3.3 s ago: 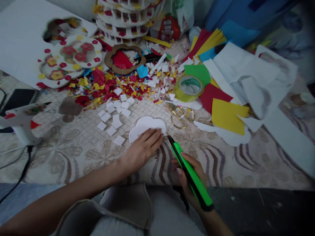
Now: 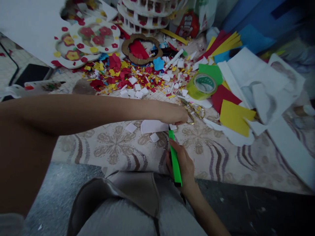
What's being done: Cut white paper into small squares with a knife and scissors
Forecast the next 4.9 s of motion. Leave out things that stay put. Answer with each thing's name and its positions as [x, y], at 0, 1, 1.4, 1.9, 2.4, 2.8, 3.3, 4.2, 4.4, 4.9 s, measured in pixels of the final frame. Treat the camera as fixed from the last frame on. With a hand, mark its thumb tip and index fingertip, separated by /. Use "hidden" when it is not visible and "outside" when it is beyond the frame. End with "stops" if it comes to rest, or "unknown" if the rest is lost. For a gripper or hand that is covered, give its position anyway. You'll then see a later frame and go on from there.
green utility knife: [175, 157] [176, 159] [176, 160] [178, 160] [177, 162] [191, 172] [186, 162] [181, 159] [180, 161] [191, 172]
right hand: [169, 153]/[168, 140] [170, 155]/[170, 142] [171, 156]/[169, 142] [172, 157]/[171, 143] [172, 159]/[171, 146] [179, 165]/[179, 155] [178, 157]/[176, 146] [174, 154]/[172, 142] [173, 157]/[172, 144] [180, 164]/[180, 153]

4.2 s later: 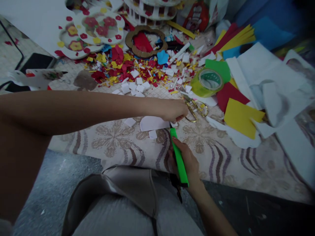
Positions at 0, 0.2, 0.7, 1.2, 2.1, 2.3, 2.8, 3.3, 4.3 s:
green utility knife: [179, 157] [178, 158] [189, 170] [183, 158] [183, 159] [182, 159] [191, 167] [185, 157] [180, 160]
right hand: [172, 151]/[171, 139] [171, 154]/[170, 141] [178, 162]/[178, 150] [175, 154]/[173, 141] [175, 155]/[174, 142] [175, 156]/[173, 143] [180, 162]/[179, 151] [176, 153]/[176, 140] [176, 157]/[172, 144]

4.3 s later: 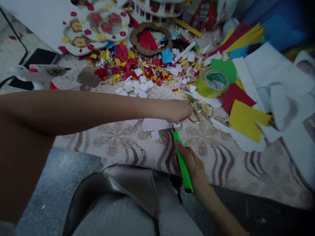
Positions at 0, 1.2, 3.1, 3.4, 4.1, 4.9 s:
green utility knife: [183, 161] [188, 168] [251, 168] [252, 169] hidden [250, 172]
folded white scalloped paper: [159, 124] [160, 123] [170, 119] [170, 119] [170, 119] [167, 117]
small white paper square: [155, 135] [155, 135] hidden [150, 131] [128, 119] hidden
left hand: [176, 120]/[180, 122] [176, 119]/[179, 122] [195, 107]/[208, 90] [163, 124]/[162, 121] [144, 117]/[142, 105] [174, 129]/[177, 118]
right hand: [178, 159]/[175, 145] [179, 163]/[179, 150] [246, 168]/[241, 154] [245, 167]/[237, 152] unknown

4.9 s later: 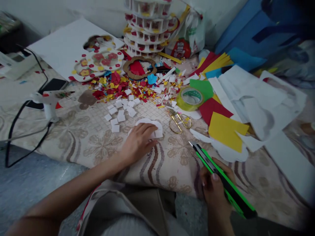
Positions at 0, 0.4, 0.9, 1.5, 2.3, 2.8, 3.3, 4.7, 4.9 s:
green utility knife: [222, 180] [219, 177] [190, 165] [182, 161] [184, 162] [184, 162] [184, 162] [168, 148] [164, 147]
left hand: [154, 139]/[156, 130] [149, 137]/[153, 129] [148, 139]/[151, 132] stops
right hand: [214, 173]/[213, 160] [211, 171]/[214, 159] [179, 162]/[183, 150] [172, 159]/[175, 146] [173, 160]/[175, 149] [173, 159]/[176, 148] [173, 159]/[176, 148] [159, 142]/[159, 135] [156, 143]/[155, 136]

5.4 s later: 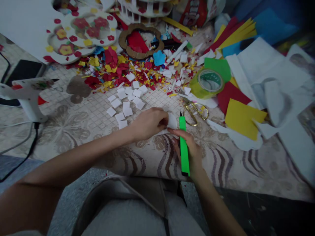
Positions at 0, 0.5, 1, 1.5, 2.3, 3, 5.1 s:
green utility knife: [184, 145] [207, 172] [199, 158] [183, 149] [183, 149] [177, 169] [172, 170]
folded white scalloped paper: [162, 123] [157, 127] [158, 127] [157, 128] [157, 126] [158, 124] hidden
right hand: [174, 141]/[172, 133] [190, 166]/[191, 151] [183, 150]/[185, 142] [170, 143]/[172, 133] [172, 143]/[173, 132] [167, 160]/[163, 153] [168, 163]/[161, 154]

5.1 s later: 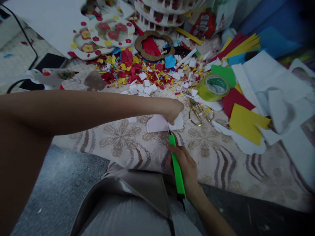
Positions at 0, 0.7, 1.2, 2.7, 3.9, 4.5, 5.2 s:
green utility knife: [176, 165] [178, 161] [175, 160] [199, 172] [198, 173] [191, 175] [170, 161]
right hand: [173, 158]/[167, 148] [173, 155]/[167, 145] [172, 155]/[165, 143] [186, 161]/[190, 154] [186, 160]/[189, 153] [176, 163]/[178, 156] [163, 154]/[159, 144]

